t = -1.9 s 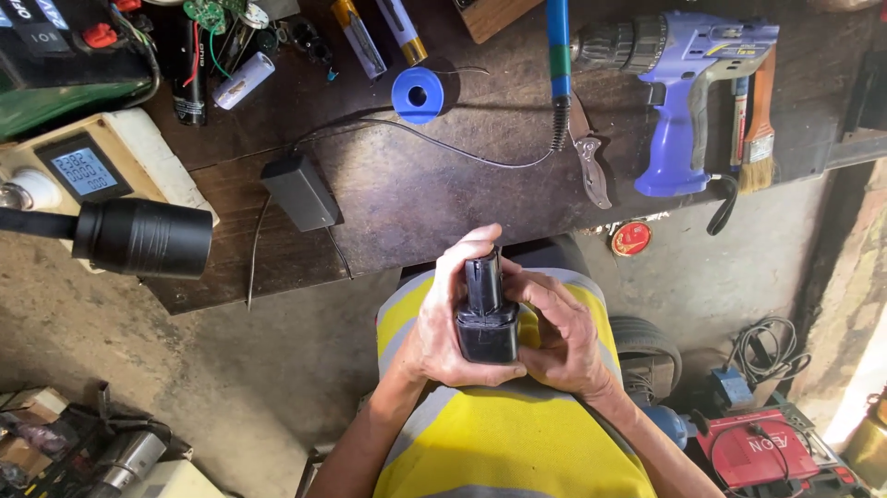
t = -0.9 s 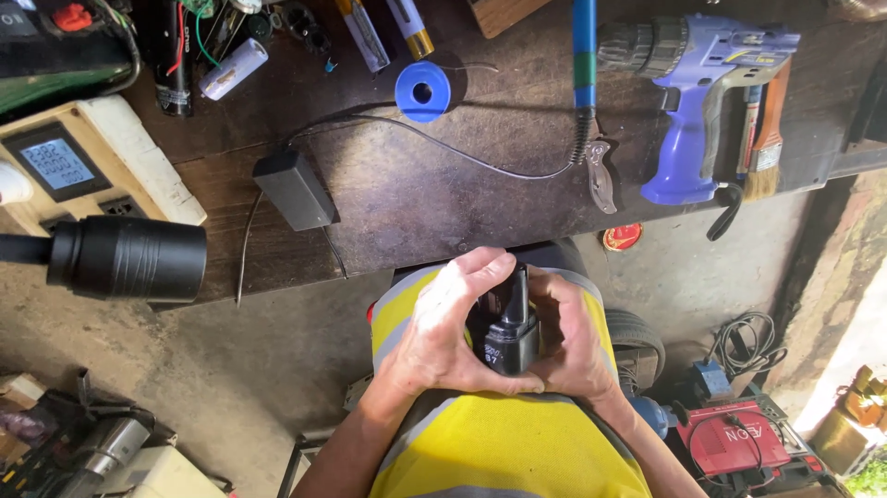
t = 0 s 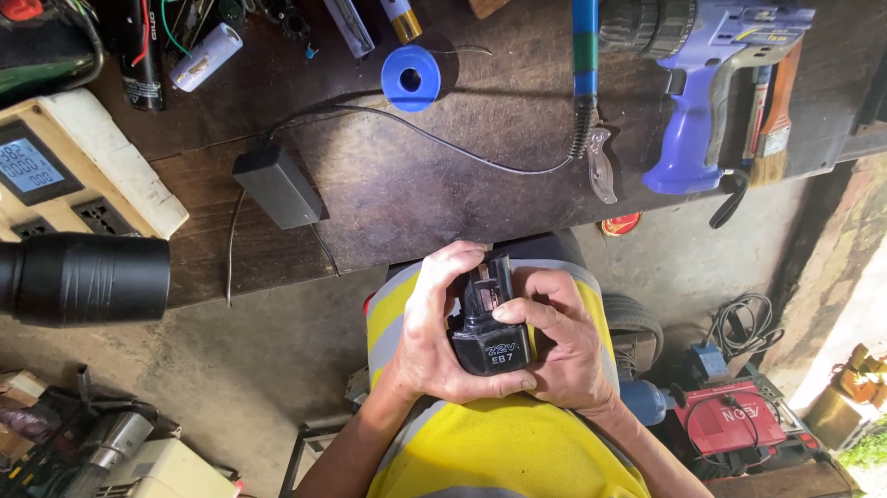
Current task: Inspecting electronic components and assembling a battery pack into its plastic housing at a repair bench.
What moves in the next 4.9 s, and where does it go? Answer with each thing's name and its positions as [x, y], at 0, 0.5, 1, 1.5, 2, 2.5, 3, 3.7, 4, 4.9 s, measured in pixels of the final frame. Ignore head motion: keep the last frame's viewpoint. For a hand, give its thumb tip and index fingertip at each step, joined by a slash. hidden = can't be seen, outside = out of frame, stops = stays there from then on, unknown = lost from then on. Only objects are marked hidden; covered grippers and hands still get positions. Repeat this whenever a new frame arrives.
black drill battery pack: [489, 318] [489, 319] [484, 300] [470, 291] [462, 299] [456, 296] [457, 302] [454, 305] [462, 298] [460, 294]
left hand: [530, 382]/[477, 256] [529, 383]/[472, 265] [367, 293]/[475, 246] [371, 307]/[466, 245] [365, 315]/[467, 244] [388, 290]/[456, 229] [470, 347]/[436, 287] [467, 369]/[431, 304] [448, 337]/[448, 305] [455, 328]/[443, 313]
right hand: [485, 371]/[504, 315] [500, 373]/[505, 320] [462, 336]/[499, 304] [461, 341]/[481, 294] [459, 338]/[484, 300] [460, 333]/[477, 303] [471, 339]/[479, 309] [460, 358]/[473, 314] [466, 338]/[476, 311] [466, 336]/[479, 312]

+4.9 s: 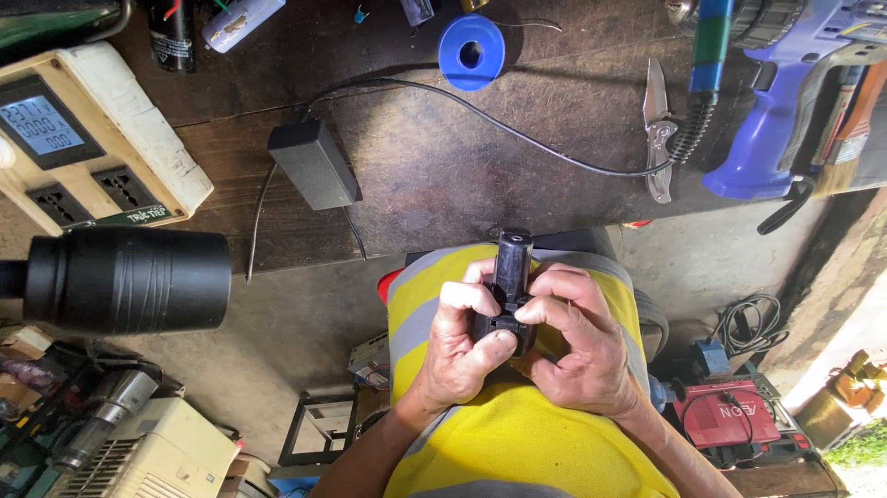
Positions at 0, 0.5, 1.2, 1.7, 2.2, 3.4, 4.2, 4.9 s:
black drill battery pack: [509, 295] [509, 292] [507, 291] [507, 291] [498, 299] [497, 288] [500, 287] [487, 286]
left hand: [506, 334]/[492, 315] [511, 325]/[495, 309] [446, 298]/[490, 304] [424, 297]/[486, 308] [397, 273]/[469, 315] [433, 259]/[456, 225] [518, 357]/[465, 291] [463, 295]/[455, 291]
right hand: [508, 337]/[526, 314] [499, 338]/[524, 310] [510, 337]/[517, 306] [496, 339]/[515, 309] [482, 351]/[516, 311] [502, 322]/[524, 284] [510, 331]/[543, 294] [491, 306]/[509, 284]

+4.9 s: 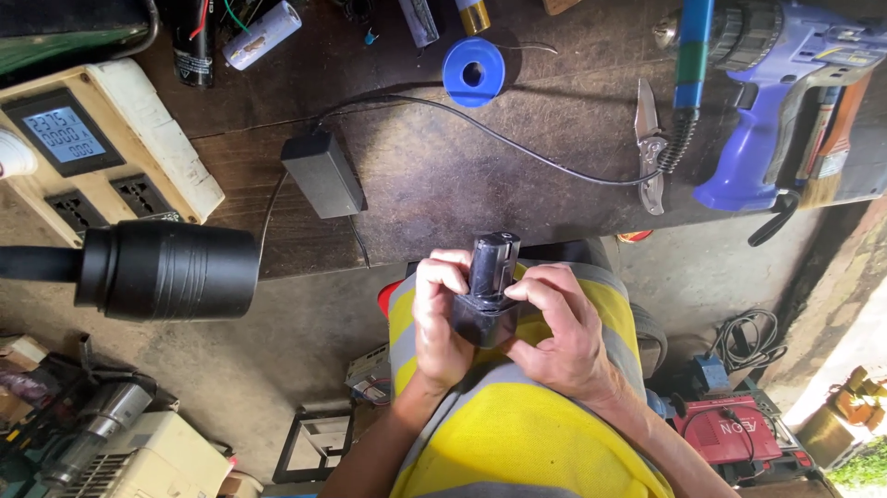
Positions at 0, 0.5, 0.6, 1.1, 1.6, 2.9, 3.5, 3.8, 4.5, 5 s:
black drill battery pack: [488, 292] [483, 298] [484, 295] [483, 288] [481, 292] [483, 300] [513, 290] [516, 286] [540, 297] [546, 252]
left hand: [465, 300]/[457, 296] [391, 265]/[442, 296] [395, 257]/[440, 294] [392, 251]/[461, 276] [394, 252]/[448, 287] [396, 238]/[467, 276] [459, 263]/[496, 245] [519, 316]/[491, 240] [555, 347]/[522, 254] [537, 276]/[524, 223]
right hand: [491, 312]/[509, 290] [501, 328]/[502, 313] [489, 329]/[500, 311] [483, 324]/[508, 303] [479, 333]/[515, 319] [484, 360]/[526, 301] [522, 307]/[538, 273] [564, 305]/[554, 286] [598, 264]/[530, 242] [610, 203]/[555, 201]

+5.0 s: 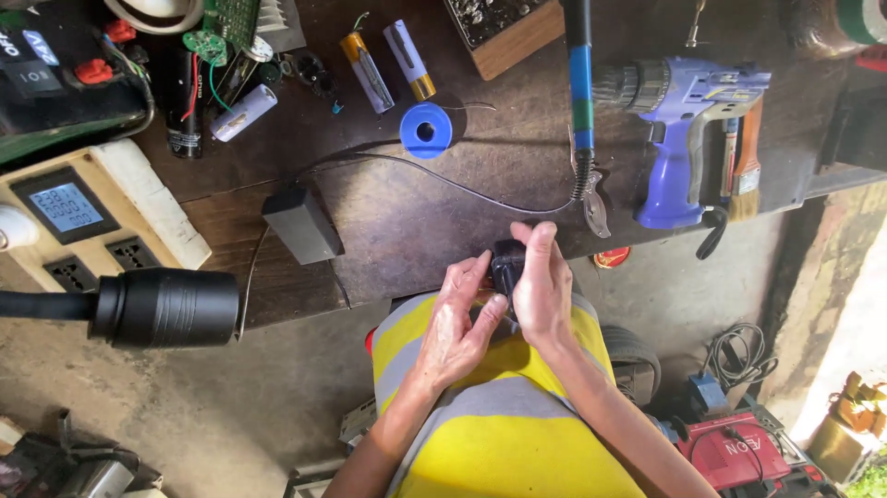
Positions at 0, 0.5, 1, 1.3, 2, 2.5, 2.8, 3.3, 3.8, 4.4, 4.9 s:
black drill battery pack: [507, 275] [505, 255] [506, 253] [508, 253] [481, 266] [499, 299] [508, 293] [494, 300] [493, 308] stops
left hand: [501, 298]/[486, 252] [496, 267]/[485, 232] [494, 263]/[494, 225] [494, 262]/[494, 221] [499, 296]/[465, 227] [509, 336]/[492, 257] [514, 324]/[488, 267] [484, 322]/[487, 276] [477, 316]/[484, 282] [512, 338]/[481, 284] [507, 330]/[476, 280]
right hand: [554, 227]/[512, 230] [556, 209]/[523, 219] [551, 206]/[524, 214] [553, 203]/[521, 207] [532, 259]/[506, 242] [530, 256]/[504, 248] [537, 248]/[502, 254] [531, 275]/[506, 269] [525, 292]/[504, 276] [535, 281]/[507, 276] [528, 275]/[500, 272]

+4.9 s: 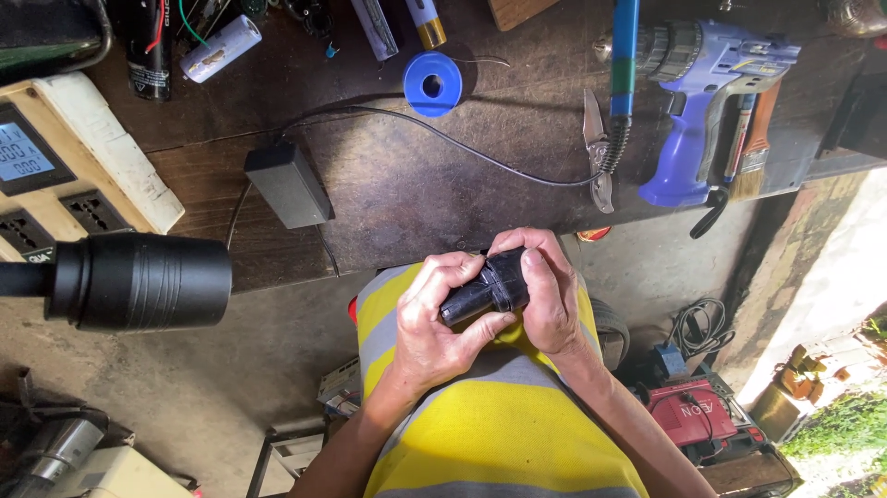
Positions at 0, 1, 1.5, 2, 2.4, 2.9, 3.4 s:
black drill battery pack: [491, 286] [493, 296] [516, 302] [533, 288] [523, 280] [504, 284] [454, 265]
left hand: [511, 312]/[481, 259] [463, 271]/[472, 283] [526, 343]/[493, 259] [550, 348]/[489, 223] [551, 339]/[479, 215] [509, 327]/[496, 248] [459, 260]/[467, 227]
right hand: [533, 254]/[503, 250] [555, 258]/[491, 264] [610, 261]/[521, 290] [612, 247]/[544, 271] [597, 242]/[528, 254] [610, 263]/[538, 226] [501, 274]/[499, 230]

